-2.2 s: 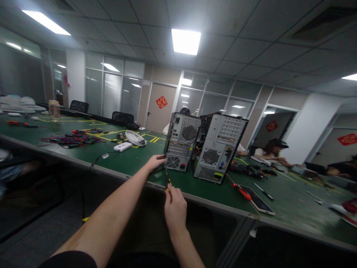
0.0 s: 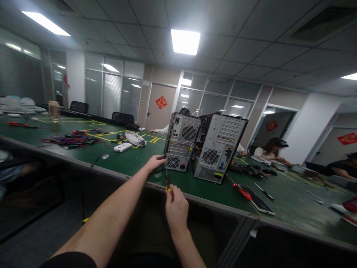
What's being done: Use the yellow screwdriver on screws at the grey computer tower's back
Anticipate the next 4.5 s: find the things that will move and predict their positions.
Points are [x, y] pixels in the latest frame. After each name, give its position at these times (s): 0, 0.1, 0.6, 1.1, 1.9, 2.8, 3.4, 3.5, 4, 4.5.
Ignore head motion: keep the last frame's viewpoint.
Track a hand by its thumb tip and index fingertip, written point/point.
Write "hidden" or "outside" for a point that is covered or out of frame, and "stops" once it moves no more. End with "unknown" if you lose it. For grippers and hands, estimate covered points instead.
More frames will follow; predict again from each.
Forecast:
right hand: [170, 190]/[168, 187] [170, 190]/[168, 187] [169, 187]/[169, 186] [171, 184]/[172, 190] [166, 184]/[166, 178] [166, 184]/[166, 180] [166, 182]/[167, 180] [165, 183]/[166, 179] [166, 182]/[167, 180] [166, 180]/[167, 181]

